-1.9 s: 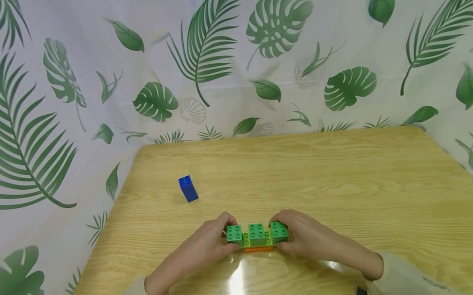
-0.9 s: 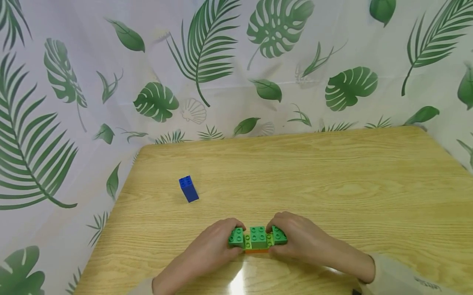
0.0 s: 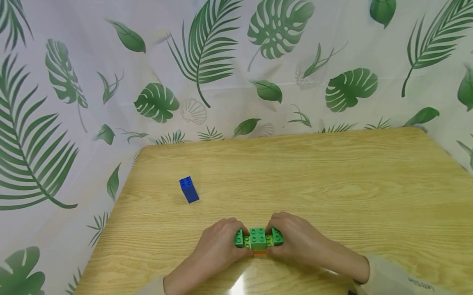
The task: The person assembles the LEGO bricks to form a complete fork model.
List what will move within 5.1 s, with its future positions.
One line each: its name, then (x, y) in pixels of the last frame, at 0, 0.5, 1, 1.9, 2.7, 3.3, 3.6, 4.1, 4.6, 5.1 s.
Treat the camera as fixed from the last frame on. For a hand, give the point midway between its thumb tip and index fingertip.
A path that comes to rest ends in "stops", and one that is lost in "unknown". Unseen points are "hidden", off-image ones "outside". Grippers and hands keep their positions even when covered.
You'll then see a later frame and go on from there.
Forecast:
green three-pronged LEGO piece: (259, 240) (259, 240) (259, 240) (258, 240) (259, 240) (258, 239) (258, 236) (259, 235) (259, 235) (263, 228)
orange LEGO brick: (259, 252) (259, 252) (259, 252) (259, 252) (259, 252) (259, 252) (260, 248) (260, 247) (260, 247) (262, 239)
left hand: (257, 237) (257, 237) (257, 237) (257, 237) (257, 237) (259, 233) (244, 207) (191, 179) (201, 183) (207, 187)
right hand: (271, 236) (272, 235) (272, 236) (272, 236) (271, 235) (266, 237) (268, 233) (270, 233) (269, 232) (272, 224)

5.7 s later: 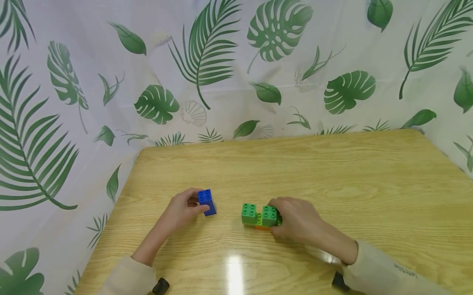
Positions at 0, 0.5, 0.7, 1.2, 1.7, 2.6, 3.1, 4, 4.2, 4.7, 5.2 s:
green three-pronged LEGO piece: (268, 217) (274, 211) (278, 205) (283, 194) (286, 187) (275, 192) (270, 198) (266, 200) stops
orange LEGO brick: (267, 229) (270, 223) (274, 217) (277, 205) (279, 199) (269, 206) (266, 211) (263, 214) stops
tall blue LEGO stack: (207, 202) (217, 211) (224, 213) (239, 217) (257, 219) (263, 218) (264, 221) stops
left hand: (216, 195) (227, 203) (233, 205) (248, 209) (264, 211) (270, 210) stops
right hand: (276, 214) (278, 211) (281, 206) (287, 197) (287, 189) (279, 194) (275, 199) (270, 202) stops

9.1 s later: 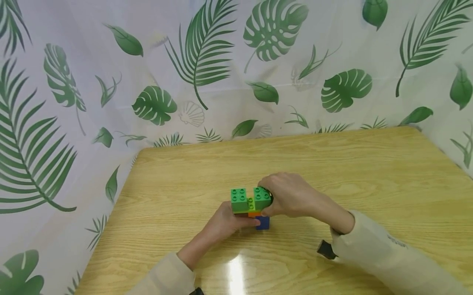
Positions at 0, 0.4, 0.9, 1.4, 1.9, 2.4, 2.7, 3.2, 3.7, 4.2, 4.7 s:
green three-pronged LEGO piece: (262, 200) (261, 200) (261, 200) (261, 199) (262, 199) (259, 199) (258, 199) (260, 200) (260, 198) (259, 188) (260, 178)
orange LEGO brick: (260, 214) (260, 214) (260, 214) (260, 213) (260, 213) (260, 213) (260, 212) (260, 213) (261, 211) (259, 202) (260, 193)
tall blue LEGO stack: (263, 222) (263, 222) (262, 222) (262, 222) (261, 222) (260, 221) (260, 221) (260, 222) (261, 221) (259, 216) (261, 210)
left hand: (266, 208) (267, 208) (261, 207) (247, 195) (248, 192) (244, 193) (243, 193) (245, 193) (243, 192) (243, 179) (243, 168)
right hand: (268, 202) (268, 203) (269, 204) (268, 202) (267, 202) (265, 194) (280, 189) (290, 189) (288, 188) (286, 180) (286, 169)

